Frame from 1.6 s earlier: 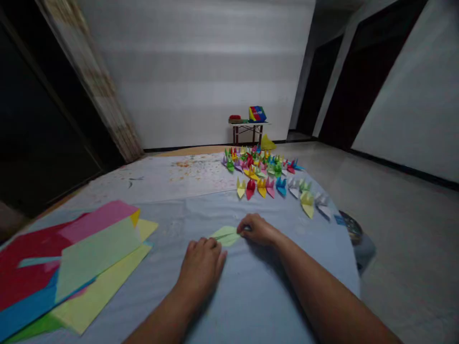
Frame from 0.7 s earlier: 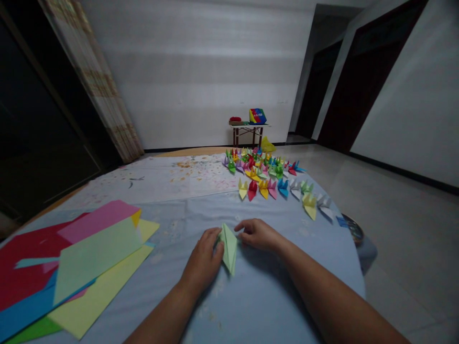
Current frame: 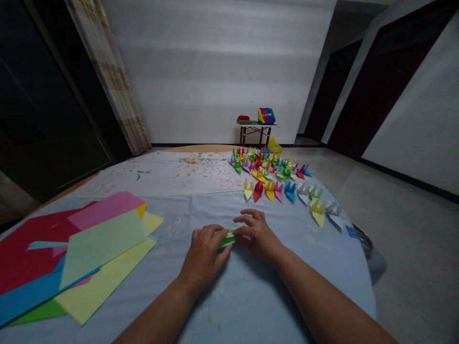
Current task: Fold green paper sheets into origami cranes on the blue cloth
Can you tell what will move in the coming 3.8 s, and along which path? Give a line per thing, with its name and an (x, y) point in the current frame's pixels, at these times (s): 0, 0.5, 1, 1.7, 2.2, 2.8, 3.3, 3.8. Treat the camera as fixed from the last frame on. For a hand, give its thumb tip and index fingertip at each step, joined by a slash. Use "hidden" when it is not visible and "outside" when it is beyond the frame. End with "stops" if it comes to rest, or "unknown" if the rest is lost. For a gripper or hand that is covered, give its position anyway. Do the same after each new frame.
left hand: (229, 247)/(230, 234) (228, 250)/(230, 251) (226, 245)/(227, 248) (225, 243)/(225, 249) (223, 244)/(222, 243) (225, 244)/(228, 240) stops
right hand: (236, 237)/(233, 236) (234, 248)/(232, 246) (233, 241)/(237, 242) (232, 241)/(236, 243) (232, 241)/(235, 241) (231, 239)/(235, 241) (235, 239)/(239, 238) (229, 236)/(238, 234)

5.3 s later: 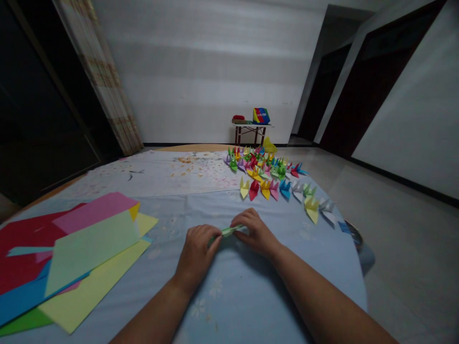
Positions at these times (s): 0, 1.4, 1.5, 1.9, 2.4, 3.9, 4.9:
light green folded origami paper: (229, 231) (226, 240) stops
left hand: (222, 238)/(223, 238) (222, 254)/(228, 254) (222, 253)/(228, 254) (224, 252)/(226, 254) (224, 246)/(223, 252) (223, 249)/(222, 250) (219, 240)/(219, 232)
right hand: (235, 234)/(232, 228) (238, 250)/(230, 250) (236, 251)/(231, 251) (231, 251)/(232, 250) (231, 244)/(233, 245) (232, 244)/(238, 240) (237, 243)/(234, 237)

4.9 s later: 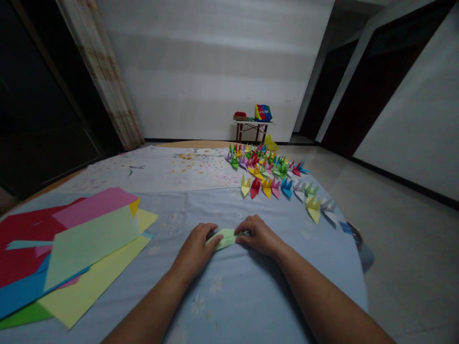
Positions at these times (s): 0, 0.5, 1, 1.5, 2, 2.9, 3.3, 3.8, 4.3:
light green folded origami paper: (226, 238) (220, 226) (228, 228) (230, 237) (232, 240) (231, 237) stops
left hand: (220, 238)/(219, 229) (220, 227)/(217, 224) (213, 223)/(207, 219) (221, 239)/(228, 232) (225, 245)/(231, 237) (230, 244)/(231, 247) (229, 245)/(230, 246) (227, 242)/(227, 246) (226, 242)/(226, 243)
right hand: (237, 241)/(235, 235) (238, 223)/(237, 213) (232, 228)/(230, 222) (232, 230)/(226, 230) (234, 254)/(228, 238) (233, 250)/(232, 244) (235, 244)/(234, 242) (233, 241)/(236, 241) (234, 240)/(236, 239)

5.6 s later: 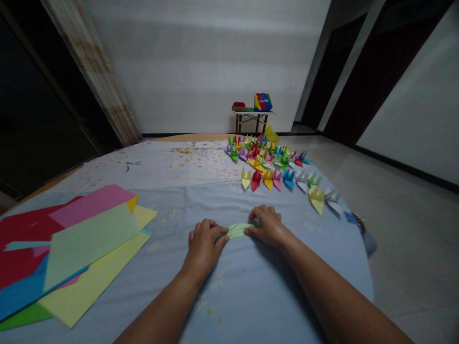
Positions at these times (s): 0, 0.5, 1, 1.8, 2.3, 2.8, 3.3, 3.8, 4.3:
light green folded origami paper: (234, 230) (233, 230) (232, 232) (224, 222) (226, 223) (213, 215) (213, 214) (213, 211) (216, 211)
left hand: (226, 237)/(228, 231) (224, 238)/(228, 231) (222, 240)/(227, 230) (223, 222)/(221, 223) (228, 224)/(227, 218) (213, 216)/(215, 212) (216, 219)/(218, 215) (217, 220)/(219, 215) (217, 223)/(221, 215)
right hand: (247, 231)/(250, 221) (235, 230)/(243, 219) (240, 235)/(240, 223) (239, 211)/(238, 209) (230, 219)/(231, 219) (218, 213)/(219, 212) (221, 217)/(222, 217) (220, 217)/(218, 217) (219, 222)/(214, 215)

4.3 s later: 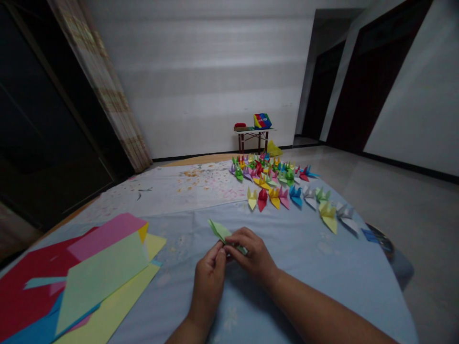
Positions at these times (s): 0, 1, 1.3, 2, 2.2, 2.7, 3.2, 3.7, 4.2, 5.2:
light green folded origami paper: (225, 236) (231, 238) (231, 244) (228, 248) (228, 245) (229, 246) (227, 249) (228, 250) (231, 258) (240, 268)
left hand: (227, 250)/(231, 240) (221, 240)/(221, 233) (224, 242)/(225, 241) (228, 250)/(228, 246) (230, 253)/(229, 247) (230, 252)/(232, 249) (230, 250)/(226, 248) (225, 247)/(219, 240) (227, 247)/(219, 239) (235, 271)/(244, 257)
right hand: (229, 249)/(224, 241) (234, 234)/(234, 238) (232, 236)/(233, 240) (229, 243)/(232, 245) (229, 242)/(233, 244) (229, 244)/(234, 245) (230, 246)/(233, 246) (228, 245)/(234, 247) (231, 244)/(233, 242) (240, 255)/(243, 253)

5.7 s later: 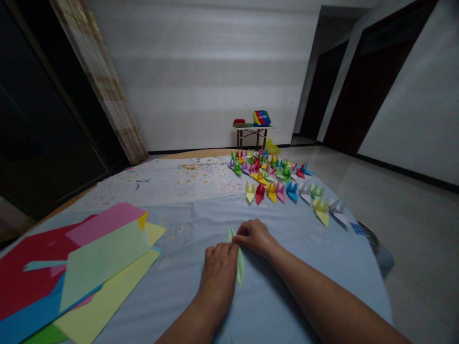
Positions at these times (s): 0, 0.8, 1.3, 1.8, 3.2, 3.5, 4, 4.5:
left hand: (231, 259)/(240, 248) (233, 260)/(240, 249) (232, 261)/(240, 249) (232, 265)/(240, 250) (232, 257)/(241, 250) (234, 260)/(240, 251) (237, 280)/(241, 250) (237, 296)/(236, 241)
right hand: (234, 239)/(239, 237) (233, 230)/(237, 231) (228, 231)/(234, 227) (228, 236)/(233, 234) (237, 252)/(245, 247) (236, 259)/(245, 248) (237, 283)/(238, 256) (239, 283)/(238, 276)

